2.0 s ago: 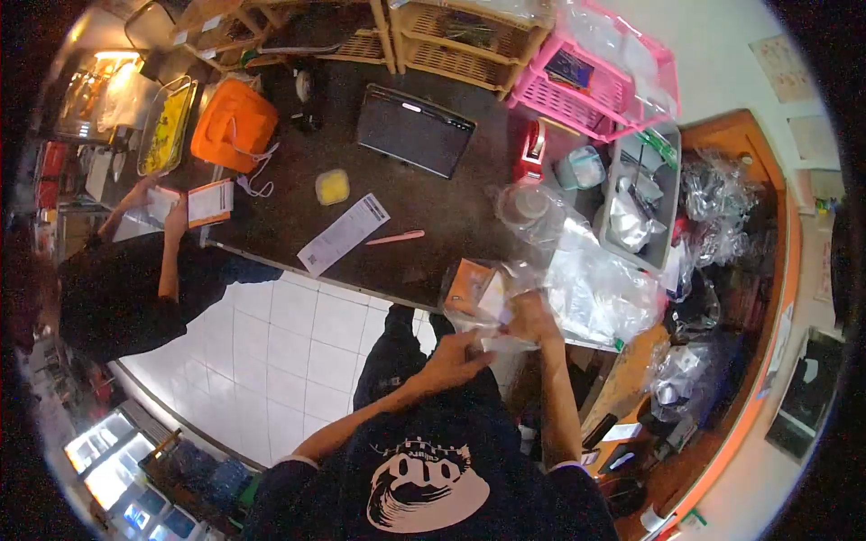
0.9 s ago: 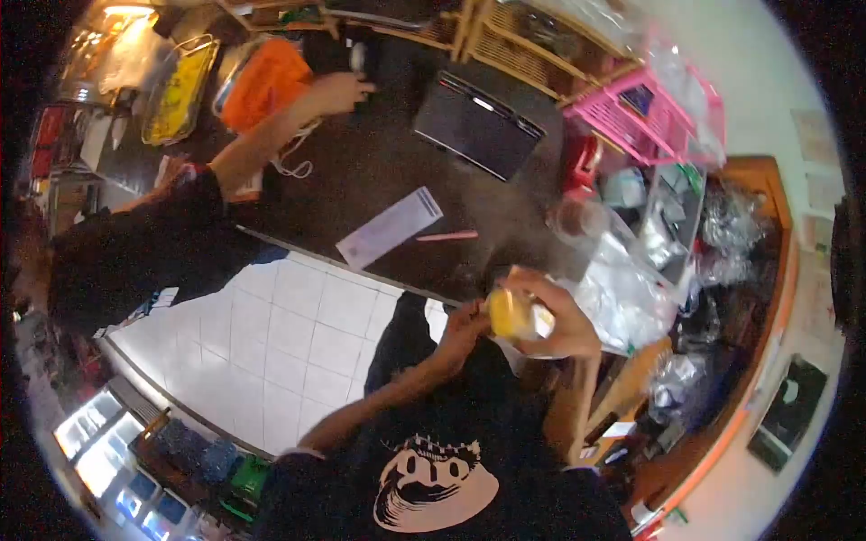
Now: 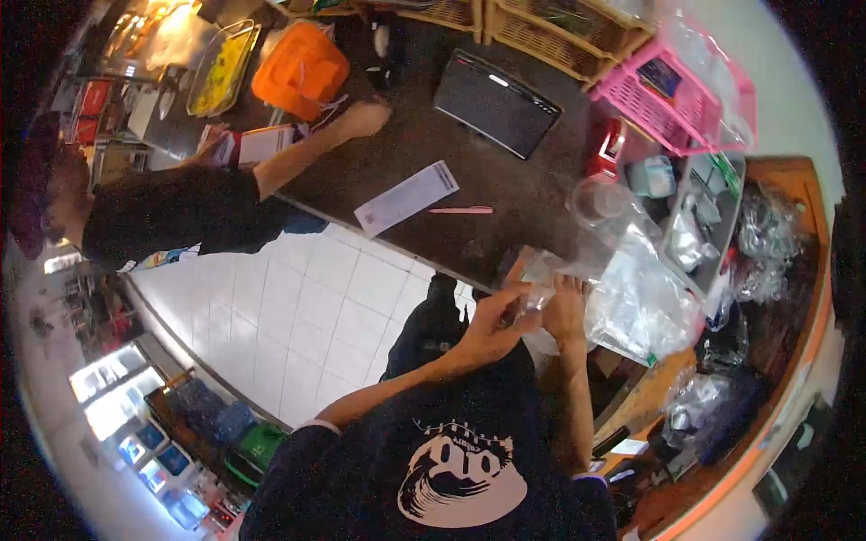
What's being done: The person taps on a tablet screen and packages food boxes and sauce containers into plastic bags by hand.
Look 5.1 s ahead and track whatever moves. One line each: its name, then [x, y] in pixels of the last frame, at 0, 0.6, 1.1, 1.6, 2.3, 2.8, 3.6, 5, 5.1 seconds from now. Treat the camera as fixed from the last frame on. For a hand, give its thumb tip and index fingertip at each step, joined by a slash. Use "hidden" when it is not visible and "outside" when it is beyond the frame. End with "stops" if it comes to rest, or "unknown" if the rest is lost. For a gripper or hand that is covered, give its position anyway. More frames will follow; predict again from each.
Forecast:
orange and white food box: [536, 275] [546, 284] stops
clear plastic takeaway bag: [541, 291] [552, 294] [584, 303] [584, 303] [584, 303] [584, 303] [556, 286] [582, 290] [583, 291]
wrapped black plastic utensil: hidden hidden [691, 257] [736, 273] [718, 345] hidden hidden hidden hidden
left hand: [533, 316]/[534, 294] [535, 314]/[539, 289] [603, 380]/[583, 378] [714, 336]/[717, 326] [670, 259]/[675, 257] [679, 371]/[706, 348] [550, 304]/[553, 290] [542, 311]/[535, 301] [540, 304]/[530, 298]
right hand: [535, 304]/[554, 273] [651, 366]/[670, 336] [696, 265]/[697, 261] [746, 284]/[748, 283] [724, 349]/[726, 342] [715, 353]/[721, 343] [495, 276]/[490, 265] [718, 182]/[721, 176] [725, 181]/[730, 173]

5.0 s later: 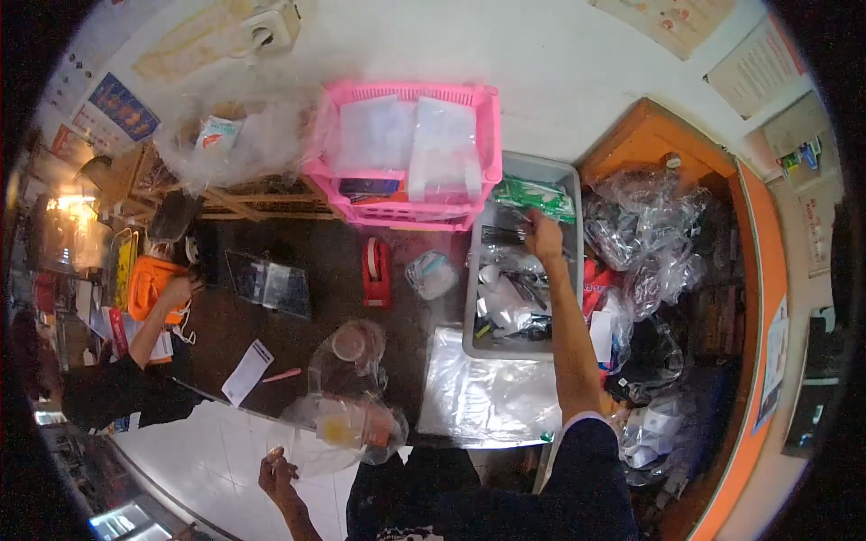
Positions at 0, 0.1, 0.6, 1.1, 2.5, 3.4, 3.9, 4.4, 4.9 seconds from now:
orange and white food box: [352, 425] [352, 425] [352, 425] [352, 425] [352, 425] [327, 441] [366, 420] [365, 421] [364, 467]
clear plastic takeaway bag: [341, 431] [341, 432] [328, 439] [298, 446] [319, 438] [308, 457] [353, 433] [349, 430] [341, 480]
small yellow sauce container: [334, 429] [334, 429] [334, 429] [334, 429] [334, 429] [310, 450] [323, 456] [335, 462] [345, 467]
thin black straw: [514, 222] [526, 221] [414, 330] [283, 445] [318, 455] hidden hidden hidden hidden
left hand: [280, 460]/[282, 452] [275, 455]/[277, 450] [268, 453]/[269, 449] [255, 460]/[260, 449] [258, 452]/[258, 440] [280, 471]/[278, 463] [343, 448]/[337, 429] [357, 451]/[350, 426] [311, 484]/[310, 481]
right hand: [523, 227]/[527, 218] [526, 224]/[531, 209] [590, 222]/[594, 206] [284, 458]/[286, 453] [332, 467]/[333, 458] [289, 492]/[292, 467] [331, 493]/[342, 463] [330, 464]/[330, 446] [367, 465]/[356, 449]

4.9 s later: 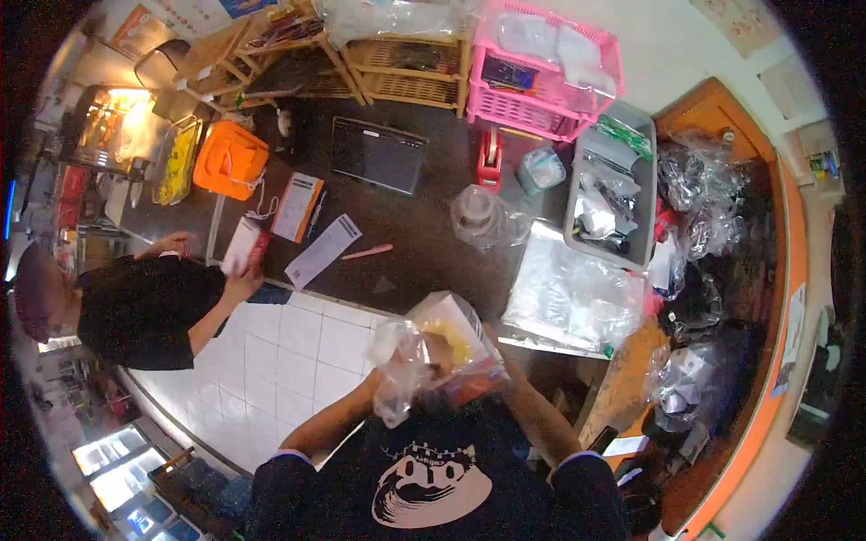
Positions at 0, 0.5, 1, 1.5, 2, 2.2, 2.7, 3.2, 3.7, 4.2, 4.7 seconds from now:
orange and white food box: [457, 348] [416, 397] [444, 387] [457, 369] [441, 296] [438, 294] [439, 295] [439, 291] [438, 294] [442, 294] [450, 284]
clear plastic takeaway bag: [440, 354] [411, 394] [430, 389] [441, 377] [437, 300] [434, 296] [437, 294] [438, 291] stops
small yellow sauce container: [444, 341] [383, 419] [367, 382] [401, 367] hidden hidden hidden hidden hidden [450, 301] [460, 288]
left hand: [427, 342]/[420, 343] [288, 440]/[301, 433] [266, 472]/[266, 452] [354, 411]/[330, 416] [432, 286]/[438, 289] [437, 283]/[443, 288] [439, 274]/[450, 282] [456, 271]/[457, 271] [473, 287]/[472, 281] [459, 272]/[463, 273] [457, 313]/[453, 291]
right hand: [480, 330]/[460, 320] [489, 345]/[453, 318] [508, 423]/[537, 346] [509, 358]/[454, 297] [518, 303]/[516, 287] [554, 176]/[555, 175] [552, 171]/[552, 165] [595, 177]/[597, 175] [482, 268]/[484, 268] [505, 314]/[503, 309] [442, 307]/[449, 300]

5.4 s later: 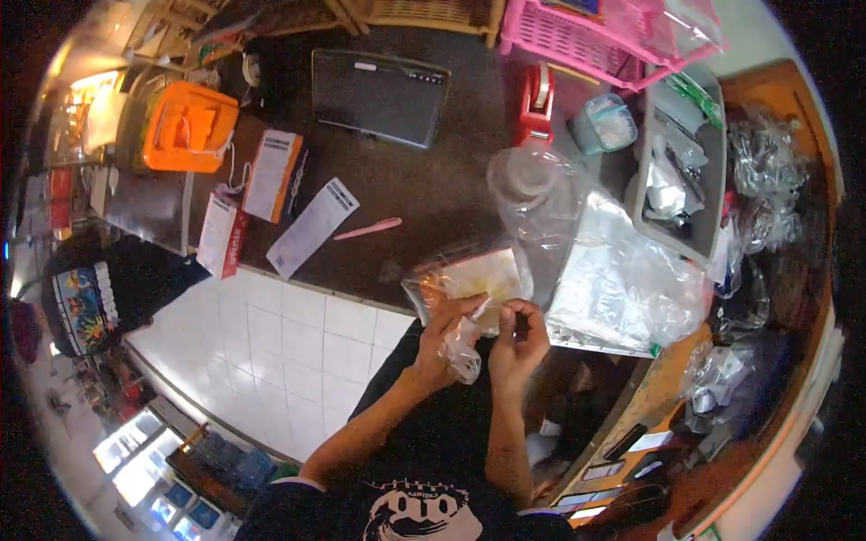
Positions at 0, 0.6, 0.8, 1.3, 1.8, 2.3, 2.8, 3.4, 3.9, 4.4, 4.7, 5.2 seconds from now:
white paper receipt: [313, 227] [313, 227] [313, 227] [313, 227] [313, 227] [313, 227] [313, 227] [313, 227] [313, 227] [313, 227] [313, 227] [331, 226]
left hand: [475, 327]/[477, 297] [477, 340]/[479, 314] [476, 343]/[479, 316] [476, 337]/[482, 302] [474, 341]/[475, 299] [373, 345]/[368, 318] [491, 121]/[502, 125] [532, 117]/[541, 133] [559, 129]/[546, 149] [587, 59]/[583, 70] [260, 101]/[263, 102] [313, 193]/[316, 192]
right hand: [507, 307]/[509, 308] [505, 308]/[505, 302] [499, 305]/[503, 298] [511, 289]/[512, 285] [505, 258]/[508, 256] [619, 284]/[616, 277] [561, 148]/[553, 131] [536, 102]/[539, 99] [589, 214]/[586, 216] [687, 159]/[685, 159] [338, 194]/[352, 201] [351, 222]/[367, 230]

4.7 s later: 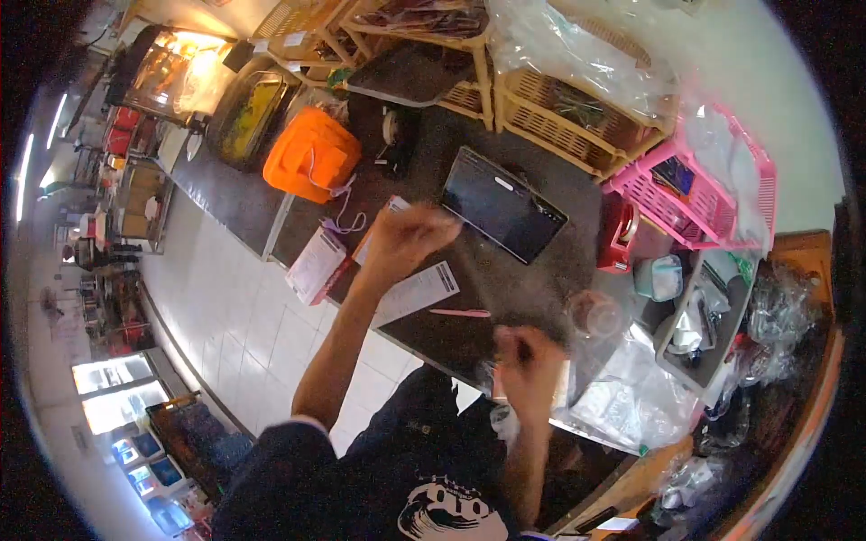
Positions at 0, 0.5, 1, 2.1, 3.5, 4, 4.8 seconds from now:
clear plastic takeaway bag: [503, 399] [503, 399] [503, 399] [503, 399] [503, 399] [525, 385] [524, 419]
white paper receipt: [415, 292] [425, 296] [507, 477] [551, 419] stops
lidded cup in a clear bag: [594, 316] [594, 316] [594, 316] [594, 316] [394, 410] [385, 422] [481, 377]
left hand: [456, 233]/[453, 229] [418, 263]/[419, 262] [496, 508]/[502, 499] [502, 368]/[492, 362] [339, 499]/[343, 481] [358, 469]/[357, 459] [530, 428]/[524, 408]
right hand: [504, 334]/[508, 338] [454, 307]/[464, 317] [528, 537]/[539, 540] [628, 387]/[640, 388] [524, 516]/[524, 506] [500, 430]/[516, 409] [529, 433]/[555, 407]

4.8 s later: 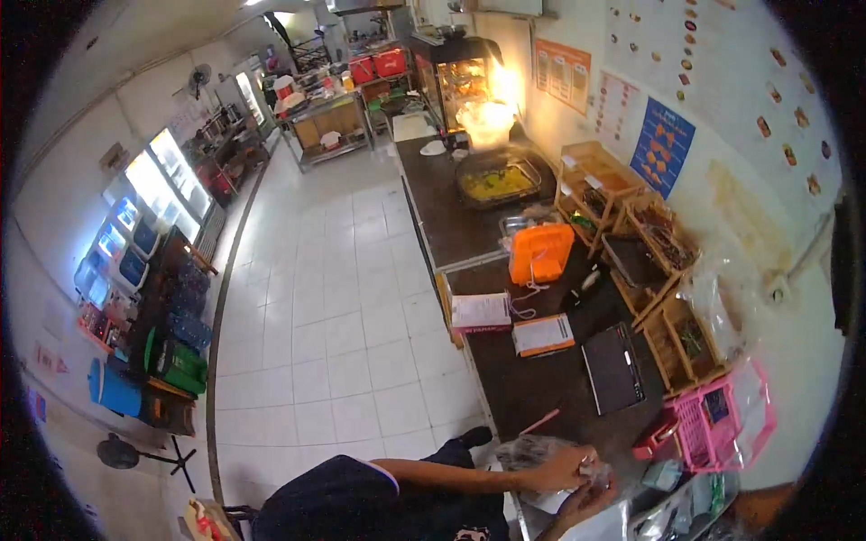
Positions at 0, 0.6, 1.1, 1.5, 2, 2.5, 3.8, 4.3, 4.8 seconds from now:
clear plastic takeaway bag: [562, 490] [556, 498] [592, 493] [593, 480] [589, 482] [596, 474] [578, 477] [584, 474] [587, 469]
lidded cup in a clear bag: [534, 457] [534, 457] [549, 456] [562, 455] [561, 458] [554, 461] [559, 450] [566, 454] hidden
left hand: [588, 479]/[593, 464] [581, 488]/[594, 476] [601, 483]/[607, 473] [602, 474]/[611, 467] [597, 477]/[600, 477] [608, 456]/[609, 453] [546, 454]/[549, 455] [601, 448]/[607, 446] [592, 447]/[599, 440]
right hand: [591, 478]/[611, 471] [592, 492]/[599, 484] [596, 484]/[613, 469] [608, 473]/[612, 469] [623, 456]/[629, 448] [590, 463]/[596, 462] [620, 451]/[621, 446] [622, 438]/[632, 429] [597, 444]/[602, 439]

